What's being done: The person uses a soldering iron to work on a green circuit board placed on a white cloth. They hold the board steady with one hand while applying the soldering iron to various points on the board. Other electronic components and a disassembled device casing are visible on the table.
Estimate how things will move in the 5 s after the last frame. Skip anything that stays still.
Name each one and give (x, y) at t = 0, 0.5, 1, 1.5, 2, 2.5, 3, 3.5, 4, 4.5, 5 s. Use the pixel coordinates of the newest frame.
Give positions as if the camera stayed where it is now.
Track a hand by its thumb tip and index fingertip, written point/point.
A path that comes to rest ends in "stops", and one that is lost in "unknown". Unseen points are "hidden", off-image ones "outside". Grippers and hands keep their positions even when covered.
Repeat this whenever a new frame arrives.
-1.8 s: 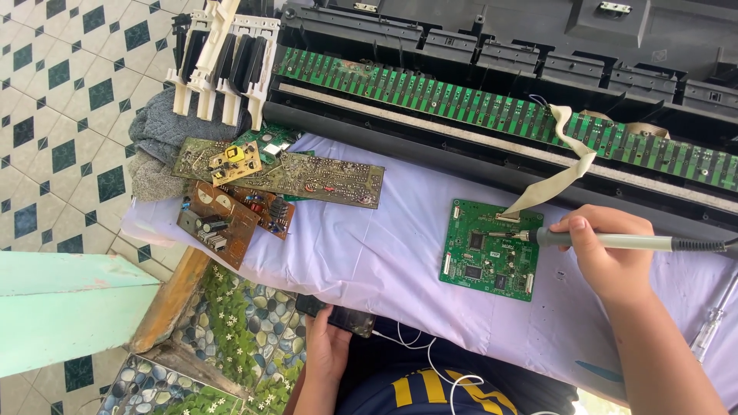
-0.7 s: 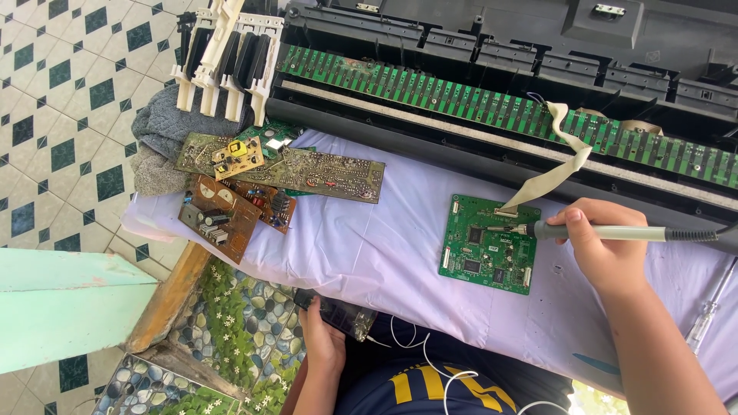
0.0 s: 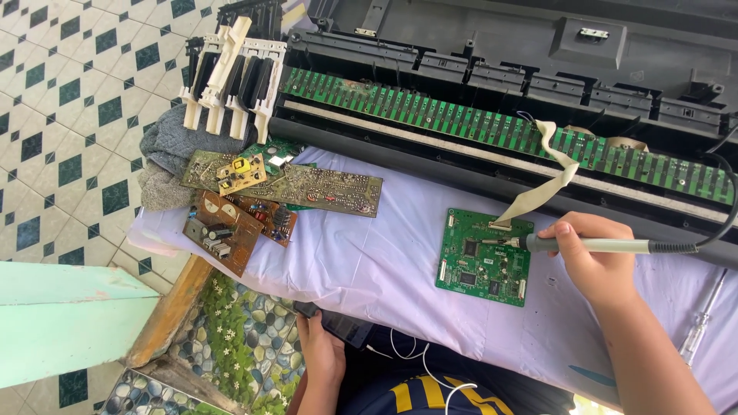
left hand: (317, 312)/(302, 303) (313, 315)/(308, 297) (318, 319)/(305, 300) (314, 317)/(306, 300) (322, 319)/(307, 301) (318, 315)/(306, 299) (303, 314)/(312, 299) stops

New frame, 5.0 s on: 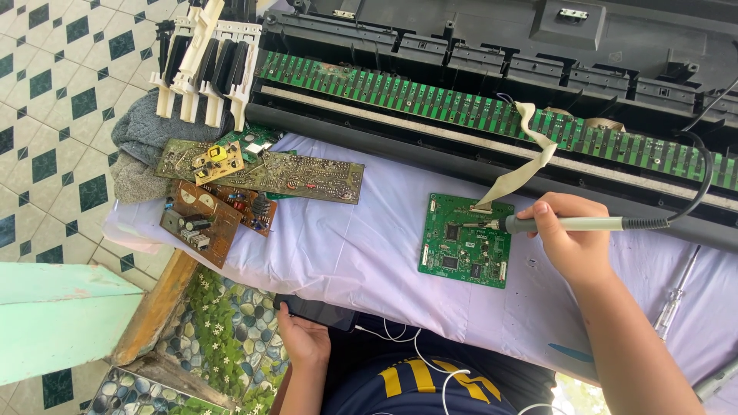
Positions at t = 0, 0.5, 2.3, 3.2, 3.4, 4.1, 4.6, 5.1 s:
grey and white soldering iron: (567, 224) (568, 224) (587, 217) (577, 235) (578, 231) (588, 239) (562, 240) (527, 222)
left hand: (282, 304)/(296, 287) (284, 297)/(299, 278) (371, 298)/(371, 269) (437, 303)/(448, 265) (437, 299)/(449, 264) (432, 288)/(444, 258) (420, 199)/(433, 193) (425, 196)/(429, 191)
right hand: (536, 201)/(520, 220) (537, 201)/(521, 219) (561, 196)/(536, 217) (544, 223)/(542, 228) (546, 223)/(542, 224) (557, 224)/(556, 231) (525, 229)/(519, 228) (500, 202)/(495, 216)

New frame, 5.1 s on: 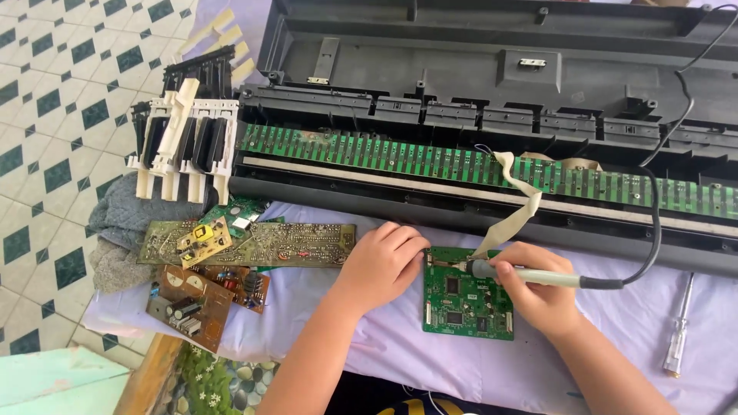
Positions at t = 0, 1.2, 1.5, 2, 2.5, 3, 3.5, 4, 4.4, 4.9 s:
left hand: (421, 256)/(423, 250) (427, 273)/(428, 252) (426, 270)/(427, 251) (412, 259)/(425, 252) (412, 257)/(425, 249) stops

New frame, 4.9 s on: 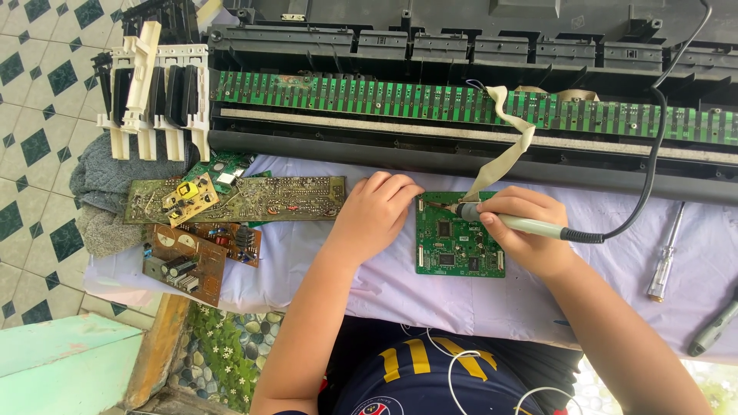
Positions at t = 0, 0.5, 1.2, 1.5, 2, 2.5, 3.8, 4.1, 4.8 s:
left hand: (406, 200)/(415, 195) (414, 204)/(417, 194) (401, 203)/(415, 194) (405, 202)/(416, 194) (419, 213)/(418, 194) stops
right hand: (481, 207)/(478, 212) (478, 211)/(476, 216) (480, 213)/(477, 218) (479, 219)/(475, 227) (481, 220)/(476, 234) (475, 222)/(471, 235) (472, 223)/(469, 237) (474, 221)/(472, 235) (471, 230)/(470, 241)

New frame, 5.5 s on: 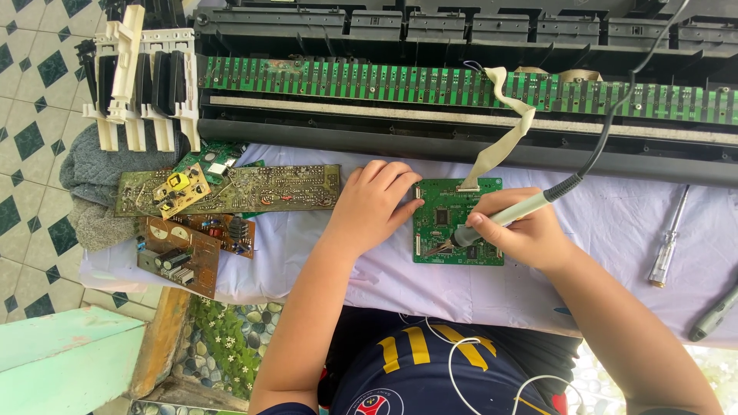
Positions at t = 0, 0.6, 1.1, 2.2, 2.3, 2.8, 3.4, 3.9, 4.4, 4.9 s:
grey and white soldering iron: (503, 217) (501, 215) (501, 217) (503, 214) (500, 216) (520, 205) (516, 209) (523, 207) (535, 202) (521, 206)
right hand: (472, 211)/(472, 227) (470, 211)/(472, 225) (470, 211)/(468, 224) (473, 209)/(468, 220) (469, 210)/(466, 221) (485, 201)/(483, 214) (485, 203)/(488, 223) (492, 199)/(500, 224) (499, 194)/(512, 221) (490, 197)/(502, 224)

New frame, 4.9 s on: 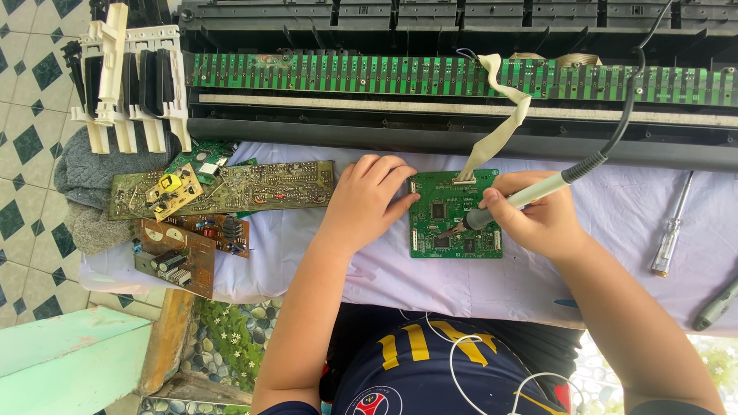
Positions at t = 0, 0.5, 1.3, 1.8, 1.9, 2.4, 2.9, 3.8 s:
grey and white soldering iron: (518, 198) (516, 202) (533, 190) (531, 194) (531, 194) (539, 182) (545, 176) (553, 165)
left hand: (414, 195)/(412, 174) (414, 195)/(412, 174) (413, 195)/(412, 174) (414, 195)/(412, 173) (414, 194)/(413, 173) (433, 213)/(434, 185) (440, 207)/(435, 192) (445, 173)/(444, 171)
right hand: (486, 189)/(498, 217) (485, 192)/(496, 219) (501, 176)/(513, 207) (499, 182)/(516, 213) (500, 180)/(519, 212) (509, 171)/(520, 205) (513, 171)/(528, 203) (515, 169)/(521, 178)

